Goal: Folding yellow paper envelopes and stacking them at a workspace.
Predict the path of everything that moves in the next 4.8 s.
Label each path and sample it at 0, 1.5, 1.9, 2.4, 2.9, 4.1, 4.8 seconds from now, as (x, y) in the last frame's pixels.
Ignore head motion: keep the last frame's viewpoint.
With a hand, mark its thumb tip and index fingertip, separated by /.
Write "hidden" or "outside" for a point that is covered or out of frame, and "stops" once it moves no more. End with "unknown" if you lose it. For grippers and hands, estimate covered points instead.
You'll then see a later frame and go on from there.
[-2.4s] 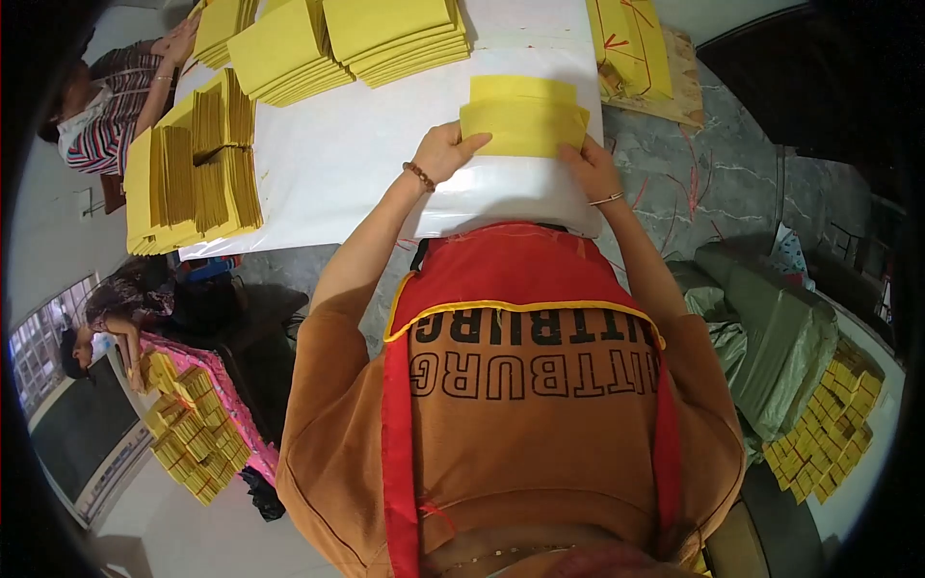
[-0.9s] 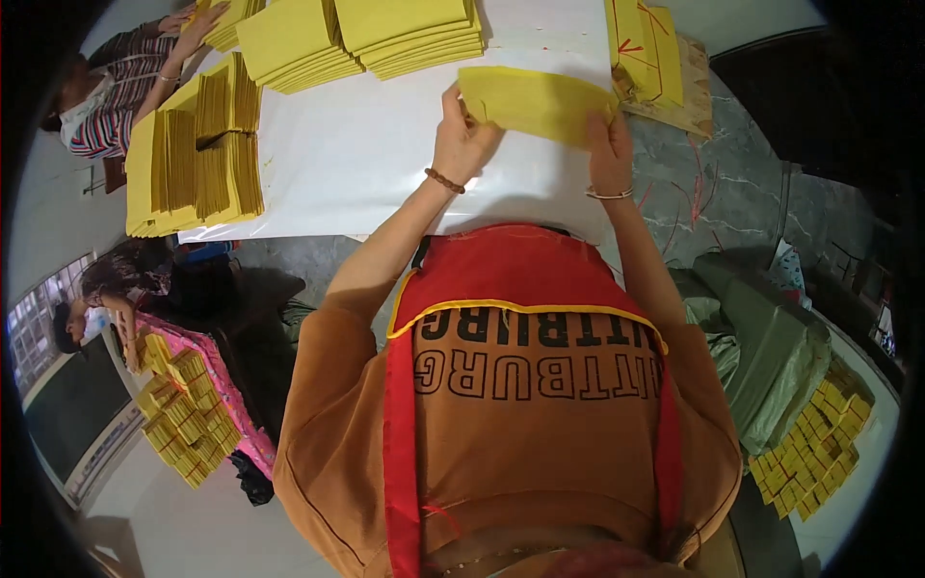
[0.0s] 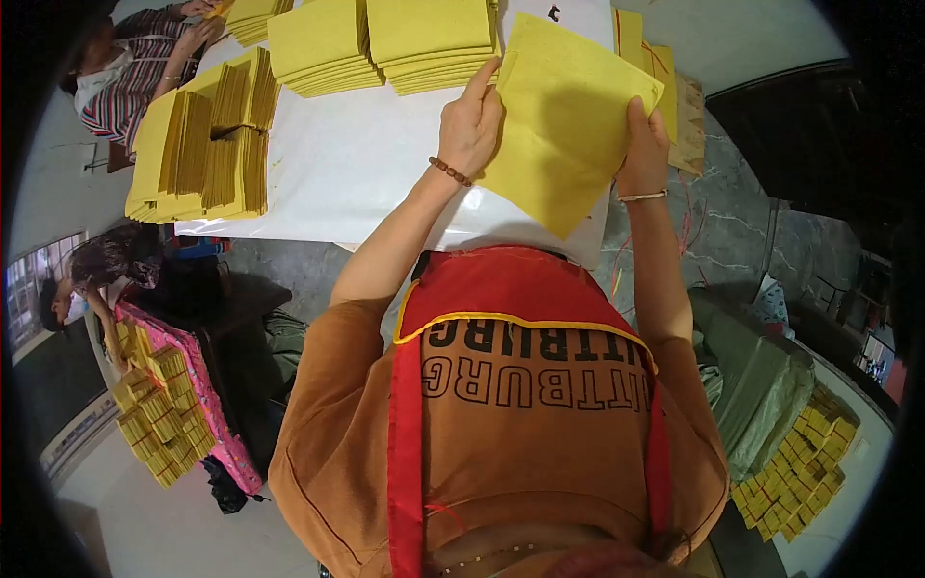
yellow paper sheet with silver foil: (564, 123) (518, 160) (521, 183) (520, 181) (525, 151) stops
left hand: (498, 96)/(485, 60) (473, 138)/(480, 138) (462, 202)/(491, 194) (470, 206)/(492, 198) (492, 156)/(479, 164) (536, 170)/(543, 137) (521, 185)/(528, 151)
right hand: (635, 100)/(626, 88) (572, 210)/(556, 200) (565, 240)/(554, 227) (559, 221)/(549, 204) (562, 170)/(568, 167) (552, 169)/(560, 150) (528, 168)/(541, 136)

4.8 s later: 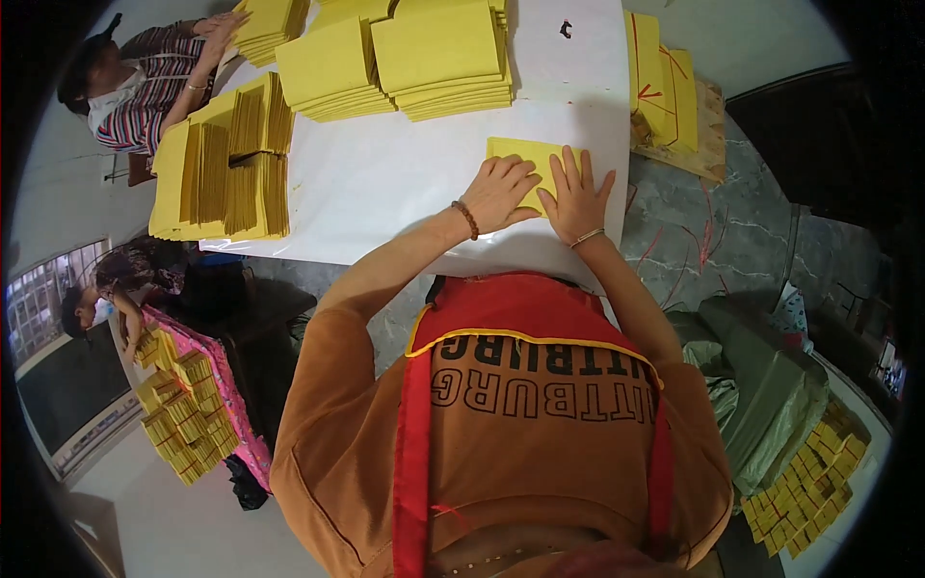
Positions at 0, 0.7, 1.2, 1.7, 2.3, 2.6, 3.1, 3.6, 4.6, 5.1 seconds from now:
yellow paper sheet with silver foil: (536, 176) (539, 166) (539, 178) (520, 172) (471, 107) (485, 97) hidden hidden hidden hidden
stack of folded yellow envelopes: (441, 58) (441, 58) (441, 58) (446, 67) (441, 26) (449, 54) (449, 56) (448, 61) (479, 112) (501, 152)
left hand: (535, 211)/(541, 176) (522, 190)/(536, 168) (456, 100)/(451, 54) (454, 92)/(467, 51) (431, 51)/(452, 12) (451, 81)/(470, 45) (441, 78)/(466, 41) (446, 90)/(461, 59) (440, 119)/(447, 131) (464, 183)/(440, 111)
right hand: (542, 191)/(555, 159) (586, 182)/(588, 173) (576, 189)/(586, 163) (566, 177)/(566, 148) (512, 101)/(513, 76) (502, 66)/(510, 49) (532, 38)/(504, 34) (512, 52)/(500, 50) (522, 121)/(534, 98) (537, 202)/(555, 128)

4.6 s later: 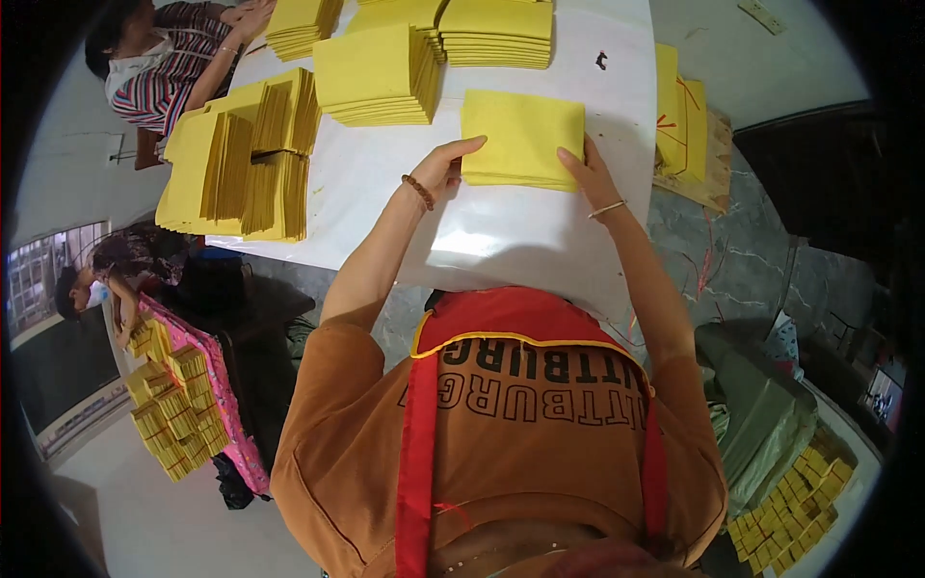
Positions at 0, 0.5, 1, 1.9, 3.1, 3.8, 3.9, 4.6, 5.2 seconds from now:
stack of folded yellow envelopes: (523, 139) (541, 180) (534, 184) (535, 177) (544, 159) (548, 151) (554, 154) (546, 163) (550, 148)
left hand: (475, 138)/(479, 150) (495, 204)/(476, 130) (493, 207)/(494, 157) (472, 204)/(486, 135) (505, 192)/(503, 131) (530, 196)/(472, 106) (531, 198)/(475, 108) (529, 195)/(516, 139) (528, 198)/(513, 133)
right hand: (556, 149)/(566, 126) (562, 229)/(583, 157) (550, 231)/(590, 159) (550, 218)/(582, 158) (560, 191)/(583, 146) (568, 210)/(575, 141) (564, 208)/(574, 138) (547, 200)/(559, 148) (543, 192)/(553, 149)

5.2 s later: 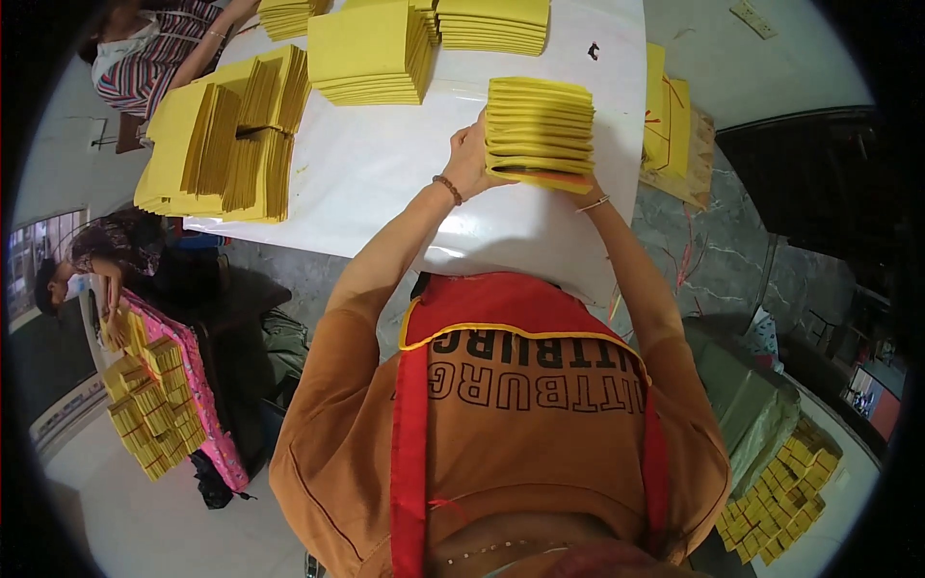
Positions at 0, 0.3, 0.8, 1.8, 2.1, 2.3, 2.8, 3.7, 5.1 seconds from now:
stack of folded yellow envelopes: (539, 133) (554, 125) (547, 130) (529, 151) (529, 154) (529, 144) (529, 146) stops
left hand: (515, 183)/(503, 116) (525, 204)/(469, 99) (521, 174)/(425, 102) (490, 173)/(491, 144) (478, 177)/(484, 123) (461, 177)/(455, 97) (494, 109)/(498, 80) (490, 126)/(504, 105) (516, 196)/(476, 110)
right hand: (531, 177)/(541, 135) (539, 176)/(536, 141) (539, 189)/(528, 146) (548, 180)/(563, 138) (552, 169)/(561, 138) (552, 168)/(564, 136) (550, 172)/(563, 135) (551, 174)/(562, 137) (556, 175)/(558, 142)

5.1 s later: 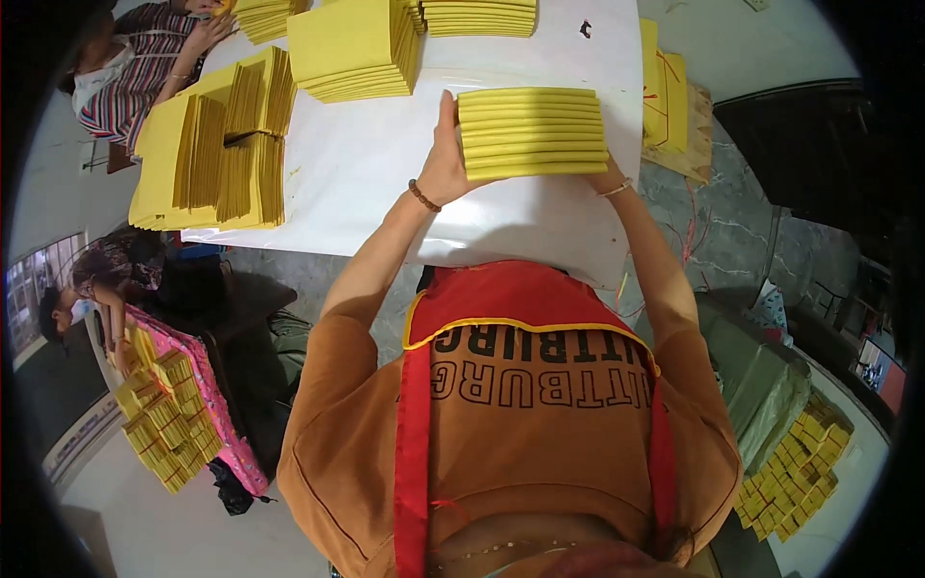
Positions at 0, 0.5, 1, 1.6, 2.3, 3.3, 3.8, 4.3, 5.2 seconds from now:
stack of folded yellow envelopes: (532, 133) (519, 133) (523, 117) (524, 112) (521, 118) (522, 116) (520, 128) (505, 112) (473, 52)
left hand: (516, 183)/(468, 96) (496, 162)/(474, 110) (501, 159)/(466, 100) (510, 180)/(440, 73) (495, 159)/(483, 104) (502, 178)/(416, 98) (491, 167)/(441, 89) (486, 152)/(428, 81) (466, 96)/(406, 73)
right hand: (555, 158)/(555, 124) (556, 185)/(565, 114) (518, 158)/(486, 76) (539, 169)/(576, 77) (516, 177)/(536, 114) (573, 146)/(589, 101) (541, 174)/(557, 112) (530, 146)/(538, 107) (499, 51)/(502, 66)

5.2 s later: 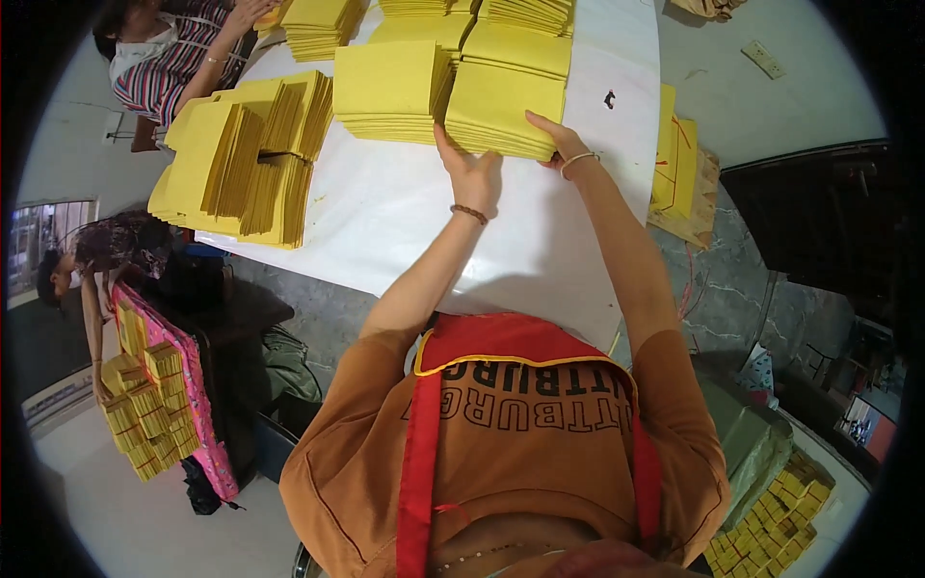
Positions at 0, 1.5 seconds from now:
left hand: (492, 154)/(439, 123) (470, 179)/(443, 146)
right hand: (528, 113)/(528, 127) (559, 107)/(554, 120)

